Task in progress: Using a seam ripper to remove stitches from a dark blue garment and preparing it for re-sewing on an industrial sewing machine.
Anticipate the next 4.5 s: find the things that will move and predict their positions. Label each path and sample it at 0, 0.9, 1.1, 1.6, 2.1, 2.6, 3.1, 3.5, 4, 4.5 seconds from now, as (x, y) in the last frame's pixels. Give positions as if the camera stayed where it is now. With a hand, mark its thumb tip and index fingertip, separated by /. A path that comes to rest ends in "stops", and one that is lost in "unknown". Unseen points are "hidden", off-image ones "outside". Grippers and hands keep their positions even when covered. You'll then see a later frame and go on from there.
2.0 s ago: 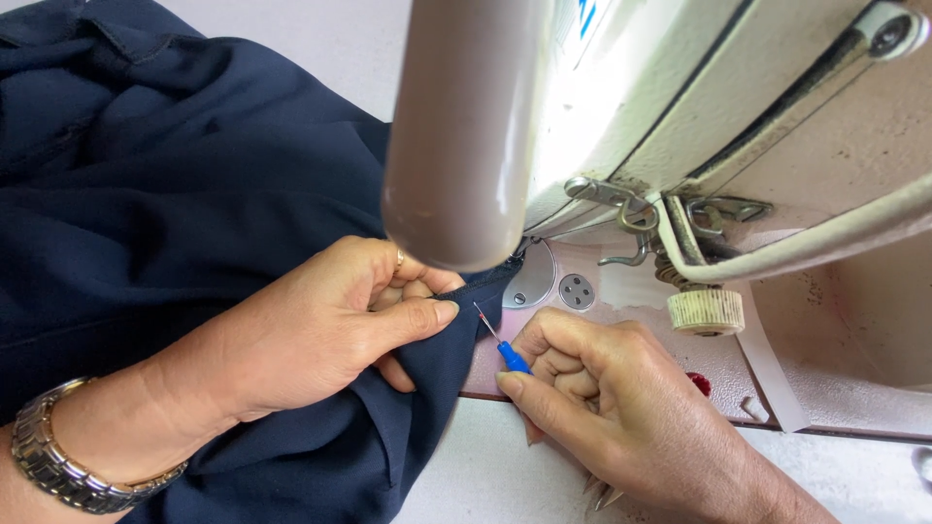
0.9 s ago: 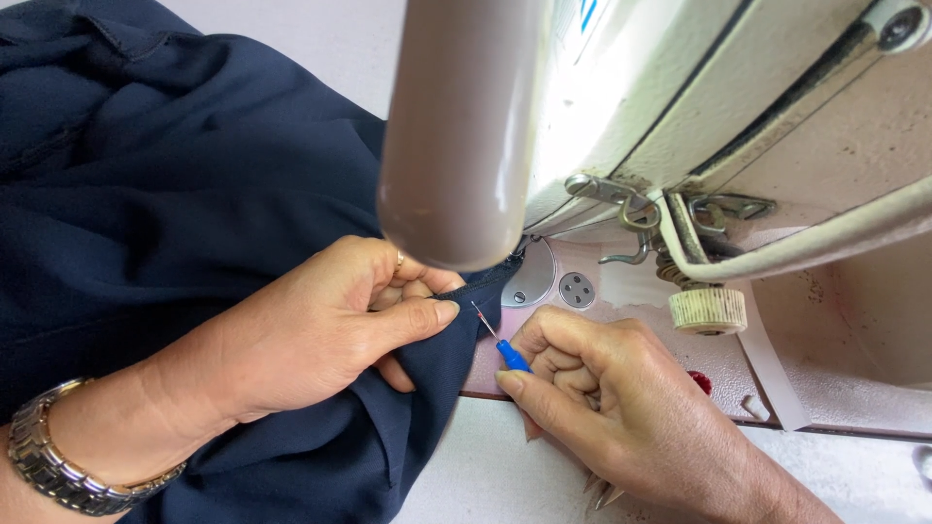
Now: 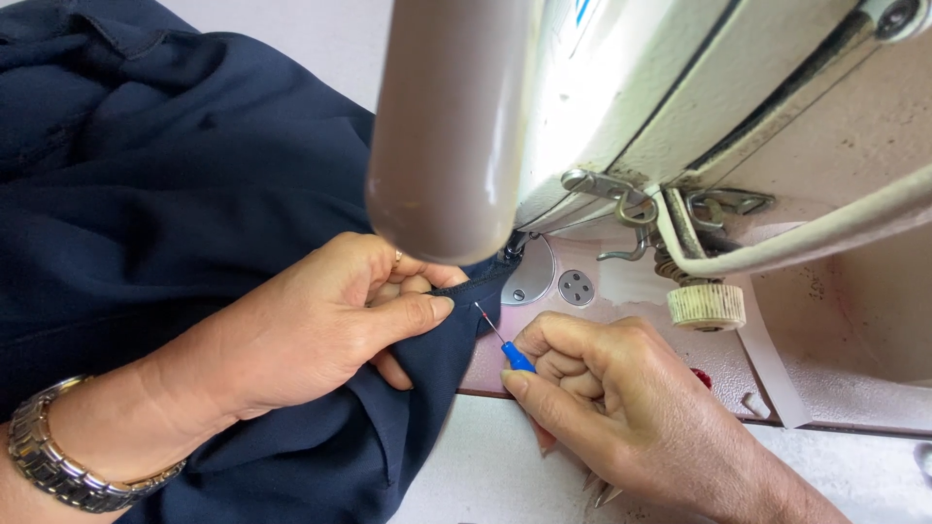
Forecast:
left hand: (454, 300)/(396, 332) (456, 304)/(389, 339) (455, 303)/(391, 338) (457, 303)/(402, 338) (453, 299)/(417, 337) (450, 301)/(476, 303) (447, 301)/(476, 289) (448, 299)/(475, 288) (449, 300)/(476, 290) (450, 302)/(476, 296)

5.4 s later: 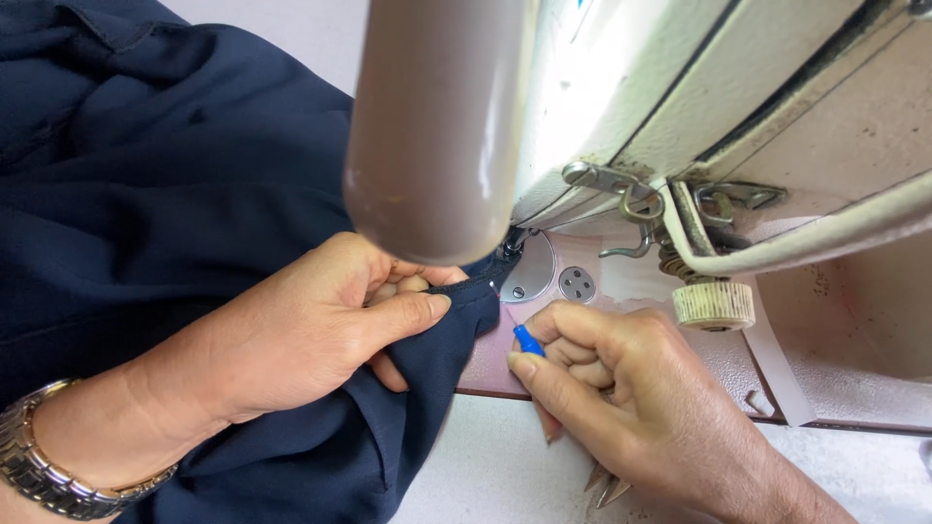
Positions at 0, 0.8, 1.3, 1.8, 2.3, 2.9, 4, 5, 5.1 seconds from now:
blue seam ripper: (527, 339) (512, 354) stops
left hand: (454, 298)/(451, 340) (452, 301)/(475, 294) (453, 296)/(401, 339) (453, 296)/(443, 336) (454, 298)/(437, 336) (453, 301)/(472, 333) (452, 301)/(479, 290) (451, 300)/(473, 284) (451, 300)/(471, 282)
right hand: (513, 363)/(521, 387) (502, 379)/(531, 413) (499, 377)/(523, 413) (504, 376)/(526, 416) (503, 377)/(531, 415) (500, 370)/(512, 396) (503, 372)/(525, 412) (500, 372)/(532, 412) (500, 376)/(533, 417)

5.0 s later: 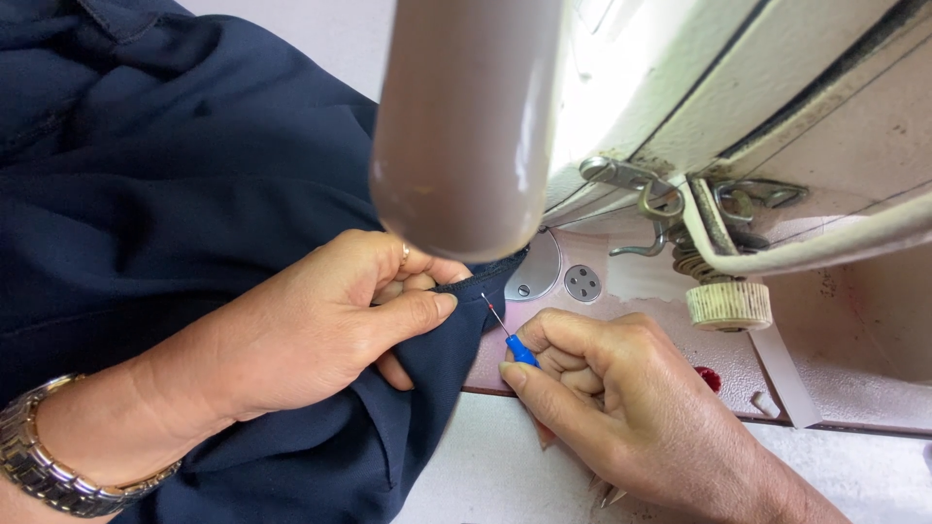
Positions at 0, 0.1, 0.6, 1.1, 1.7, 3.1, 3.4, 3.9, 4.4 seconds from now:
dark blue garment: (205, 227) (205, 227) (207, 228) (207, 229) (203, 230) (193, 241) (185, 235) (193, 234) (196, 234)
blue seam ripper: (520, 349) (521, 351) (522, 351) (516, 343) (549, 310) (588, 341) (547, 324) (566, 321) (594, 318)
left hand: (456, 296)/(478, 280) (456, 296)/(475, 279) (456, 296)/(475, 280) (457, 298)/(481, 293) (461, 303)/(482, 317) (457, 307)/(470, 329) (444, 297)/(456, 331) (457, 306)/(468, 333) (456, 309)/(467, 325)
right hand: (504, 369)/(537, 409) (505, 373)/(538, 413) (508, 372)/(544, 414) (502, 370)/(507, 390) (526, 323)/(531, 362) (528, 309)/(528, 328) (524, 320)/(520, 314) (485, 335)/(507, 314) (545, 317)/(548, 324)

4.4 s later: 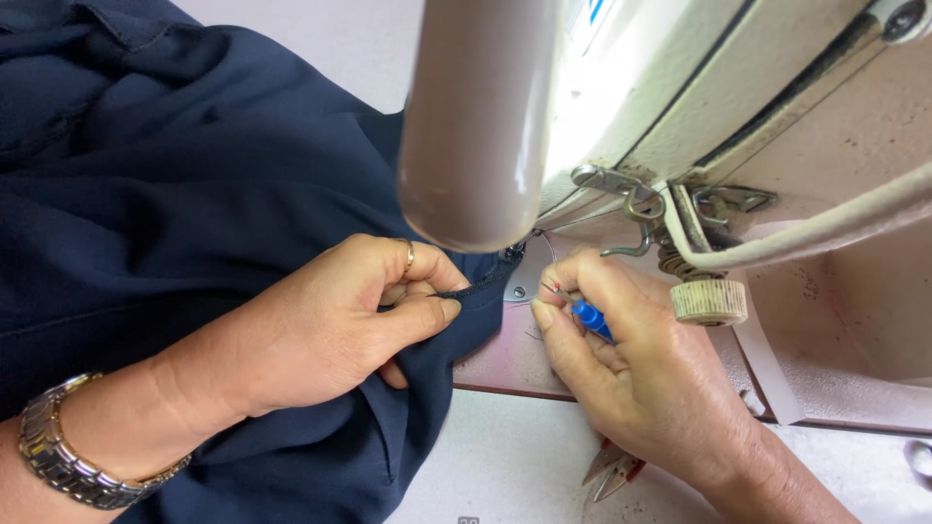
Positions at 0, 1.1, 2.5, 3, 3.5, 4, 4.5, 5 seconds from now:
dark blue garment: (213, 234) (197, 231) (208, 230) (207, 230) (208, 230) (211, 230) (212, 233) (246, 244)
blue seam ripper: (590, 317) (543, 296) (551, 305) (577, 308) (573, 320) (594, 324) (630, 327) (664, 278)
left hand: (458, 308)/(469, 324) (463, 259)/(459, 278) (456, 305)/(451, 322) (447, 305)/(450, 319) (463, 298)/(448, 327) (452, 306)/(449, 326) (441, 317)/(446, 328) (461, 396)/(516, 390)
right hand: (543, 316)/(546, 323) (544, 308)/(508, 308) (500, 304)/(508, 302) (524, 305)/(527, 300) (512, 318)/(517, 294) (535, 316)/(525, 285) (569, 319)/(572, 320) (672, 308)/(662, 288)

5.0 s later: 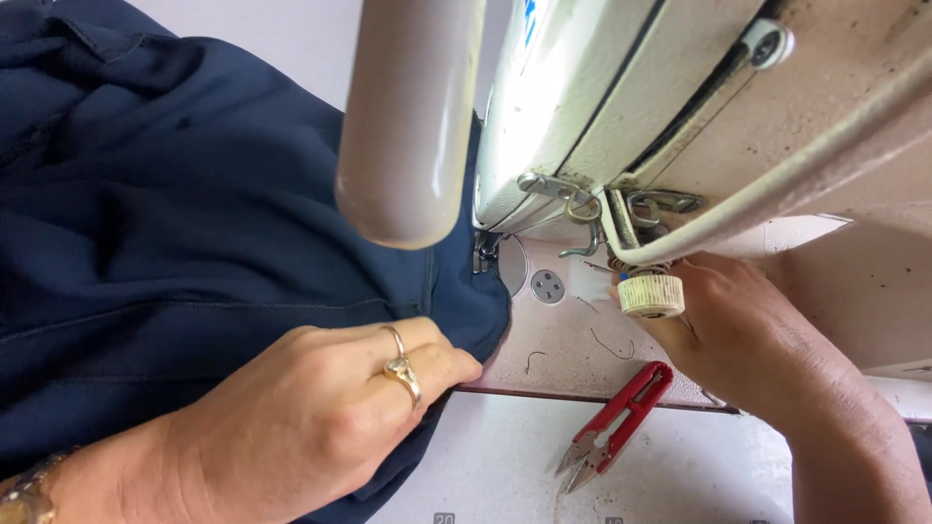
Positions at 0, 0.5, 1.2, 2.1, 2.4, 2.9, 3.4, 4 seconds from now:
dark blue garment: (216, 245) (212, 250) (208, 251) (218, 252) (219, 252) (223, 253) (234, 246) (265, 251)
red thread snips: (619, 422) (626, 421) (617, 382) (560, 368) (556, 364) (580, 328) (637, 323) (693, 319)
left hand: (425, 386)/(478, 378) (447, 386)/(415, 394) (455, 448)/(415, 416) (451, 409)/(451, 399) (452, 407)/(453, 397) (453, 407)/(443, 405) (448, 406)/(454, 402) (449, 413)/(463, 393)
right hand: (634, 303)/(626, 285) (595, 442)/(610, 422) (588, 393)/(592, 388) (521, 383)/(547, 377) (519, 379)/(558, 373) (547, 344)/(563, 331) (573, 330)/(579, 293) (542, 352)/(558, 338)

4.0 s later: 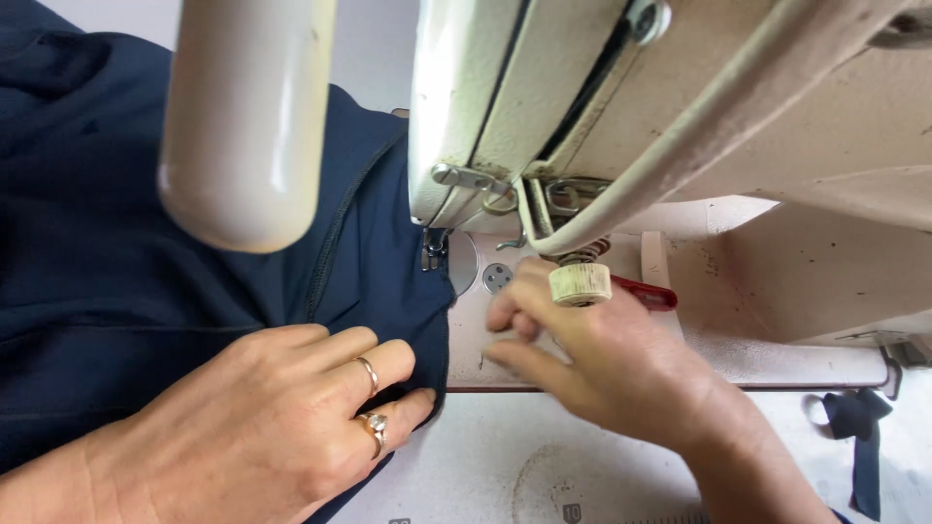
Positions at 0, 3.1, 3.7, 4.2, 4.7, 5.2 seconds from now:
right hand: (491, 351)/(506, 335) outside outside outside outside outside

